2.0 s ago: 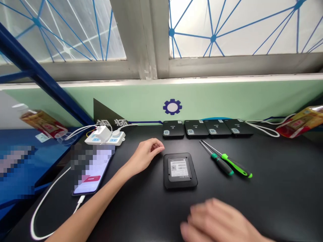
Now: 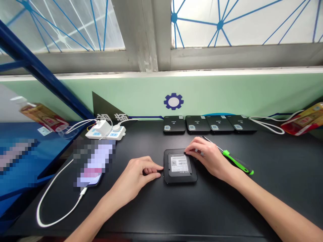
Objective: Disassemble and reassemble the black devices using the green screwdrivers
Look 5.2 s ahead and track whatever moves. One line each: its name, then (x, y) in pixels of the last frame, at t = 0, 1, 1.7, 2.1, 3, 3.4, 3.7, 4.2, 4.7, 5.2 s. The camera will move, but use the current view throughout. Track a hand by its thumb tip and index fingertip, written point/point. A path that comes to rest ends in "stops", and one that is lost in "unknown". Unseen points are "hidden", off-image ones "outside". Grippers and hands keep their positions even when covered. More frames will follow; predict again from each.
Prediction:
left hand: (161, 174)/(164, 172) (166, 181)/(168, 175) (163, 177)/(165, 176) (164, 179)/(162, 184) (187, 148)/(183, 150) (185, 149)/(182, 154) (186, 148)/(183, 153) (184, 153)/(184, 156) (183, 151)/(185, 157) (183, 150)/(186, 152)
right hand: (188, 152)/(187, 155) (188, 155)/(186, 152) (191, 153)/(189, 151) (190, 153)/(188, 151) (186, 149)/(181, 147) (184, 151)/(180, 149) (186, 150)/(182, 152) (188, 160)/(189, 165) (186, 168)/(195, 174) (186, 169)/(193, 175)

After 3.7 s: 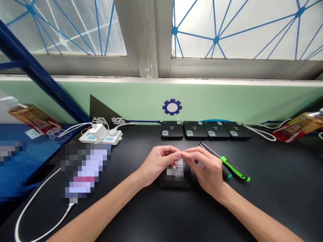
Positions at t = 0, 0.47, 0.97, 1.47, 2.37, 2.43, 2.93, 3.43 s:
left hand: (185, 154)/(182, 159) (183, 159)/(183, 162) (181, 157)/(183, 163) (182, 156)/(185, 158) (167, 166)/(170, 169) (166, 169)/(169, 172) (163, 169)/(164, 175) (166, 169)/(168, 175)
right hand: (185, 156)/(181, 158) (187, 166)/(188, 171) (184, 174)/(194, 181) (185, 176)/(192, 181) (187, 166)/(182, 166) stops

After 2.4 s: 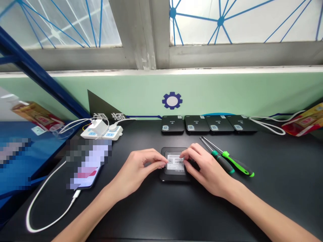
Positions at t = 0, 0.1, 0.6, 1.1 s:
left hand: (166, 162)/(169, 165) (165, 164)/(168, 168) (162, 164)/(163, 170) (164, 165)/(167, 171)

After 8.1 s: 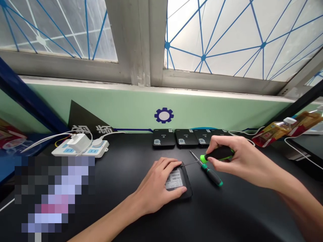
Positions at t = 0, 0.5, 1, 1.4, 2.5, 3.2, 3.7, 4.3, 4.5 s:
lime green and black screwdriver: (210, 157) (188, 147) (189, 149) (190, 151) (189, 152) (186, 144) (187, 143) (187, 147) (186, 148)
left hand: (183, 188)/(183, 164) (184, 192)/(183, 168) (182, 193)/(183, 167) (178, 200)/(183, 165) (178, 204)/(183, 165) (182, 205)/(183, 166) (181, 204)/(179, 161) (176, 195)/(177, 162) (170, 189)/(172, 160)
right hand: (211, 158)/(214, 159) (183, 142)/(191, 144) (191, 143)/(197, 150) (188, 142)/(199, 147) (185, 142)/(198, 149) (188, 142)/(198, 151) (189, 146)/(197, 152) (195, 147)/(202, 158) (197, 143)/(195, 152)

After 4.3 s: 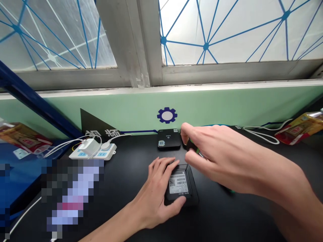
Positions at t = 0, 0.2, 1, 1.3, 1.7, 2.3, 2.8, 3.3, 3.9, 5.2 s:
black device with white label: (180, 186) (180, 185) (180, 186) (179, 185) (180, 185) (180, 186) (180, 186) (178, 176) stops
lime green and black screwdriver: (190, 149) (190, 150) (190, 149) (190, 148) (194, 151) (192, 152) (192, 155) (196, 154) (196, 162) (197, 164)
left hand: (182, 200)/(181, 165) (175, 193)/(176, 162) (175, 197)/(177, 166) (176, 198)/(176, 166) (176, 197)/(176, 165) (179, 198)/(176, 165) (179, 198)/(176, 165) (176, 184)/(174, 158) (176, 182)/(174, 159) (175, 182)/(174, 159)
right hand: (196, 152)/(205, 163) (198, 147)/(198, 156) (192, 148)/(199, 159) (192, 150)/(199, 159) (194, 145)/(200, 157) (199, 156)/(198, 160) (197, 154)/(202, 161) (191, 152)/(212, 160) (192, 157)/(210, 164) (199, 163)/(209, 172)

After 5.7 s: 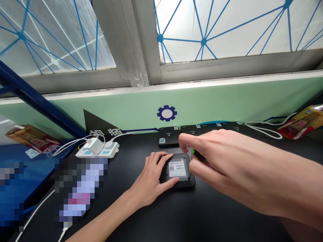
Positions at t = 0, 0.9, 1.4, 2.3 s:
right hand: (198, 167)/(212, 178) (195, 168)/(205, 174) (197, 160)/(205, 167) (191, 160)/(196, 166)

